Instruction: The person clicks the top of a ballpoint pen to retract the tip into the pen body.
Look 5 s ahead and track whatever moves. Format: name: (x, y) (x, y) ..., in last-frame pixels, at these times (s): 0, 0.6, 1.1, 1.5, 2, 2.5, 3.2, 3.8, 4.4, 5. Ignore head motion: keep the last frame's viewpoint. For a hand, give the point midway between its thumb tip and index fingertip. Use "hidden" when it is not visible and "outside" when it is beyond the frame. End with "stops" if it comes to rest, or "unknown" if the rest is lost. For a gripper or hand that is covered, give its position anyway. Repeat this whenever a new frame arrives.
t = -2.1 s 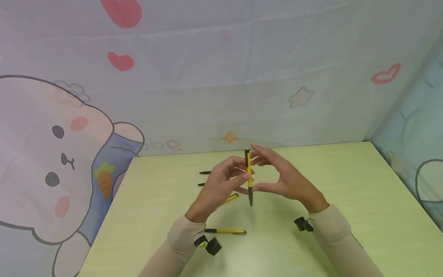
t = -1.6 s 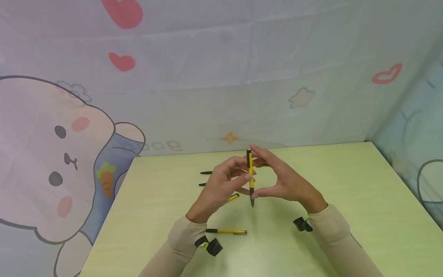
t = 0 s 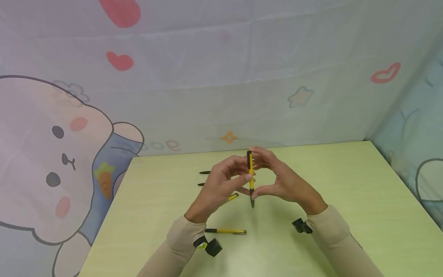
yellow ballpoint pen with black grip: (251, 178) (250, 178) (249, 178) (247, 176) (238, 173) (232, 173) (221, 179) (221, 184) (226, 188) (226, 194)
left hand: (250, 169) (249, 169) (249, 169) (248, 169) (239, 164) (233, 163) (223, 172) (220, 183) (223, 187) (225, 192)
right hand: (248, 171) (248, 171) (248, 170) (252, 166) (252, 167) stops

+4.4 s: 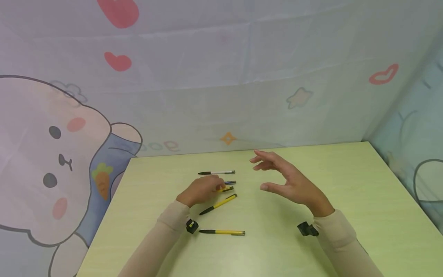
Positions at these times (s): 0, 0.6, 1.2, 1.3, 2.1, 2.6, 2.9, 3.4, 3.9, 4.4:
yellow ballpoint pen with black grip: (219, 204) (219, 204) (219, 204) (219, 204) (219, 204) (219, 204) (226, 201) (228, 207) (230, 208) (234, 202)
left hand: (221, 187) (223, 192) (223, 191) (222, 191) (221, 191) (222, 194) (223, 197) (224, 204) (223, 204) (229, 198)

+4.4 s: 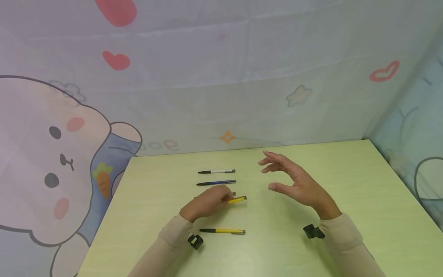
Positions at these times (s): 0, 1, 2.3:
yellow ballpoint pen with black grip: (234, 201) (240, 187) (248, 179)
left hand: (229, 197) (240, 185) (247, 175)
right hand: (263, 169) (262, 166) (256, 163)

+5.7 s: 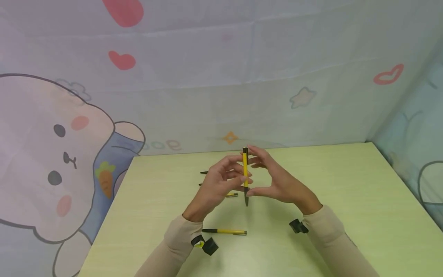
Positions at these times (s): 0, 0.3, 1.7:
yellow ballpoint pen with black grip: (246, 175) (242, 180) (227, 203)
left hand: (244, 167) (241, 171) (224, 199)
right hand: (245, 169) (250, 169) (277, 178)

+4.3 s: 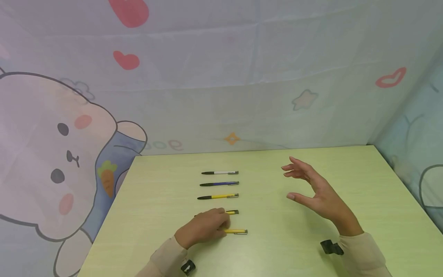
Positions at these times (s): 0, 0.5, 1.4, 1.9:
yellow ballpoint pen with black grip: (232, 232) (232, 231) (239, 223) (241, 212)
left hand: (224, 226) (225, 226) (232, 219) (236, 210)

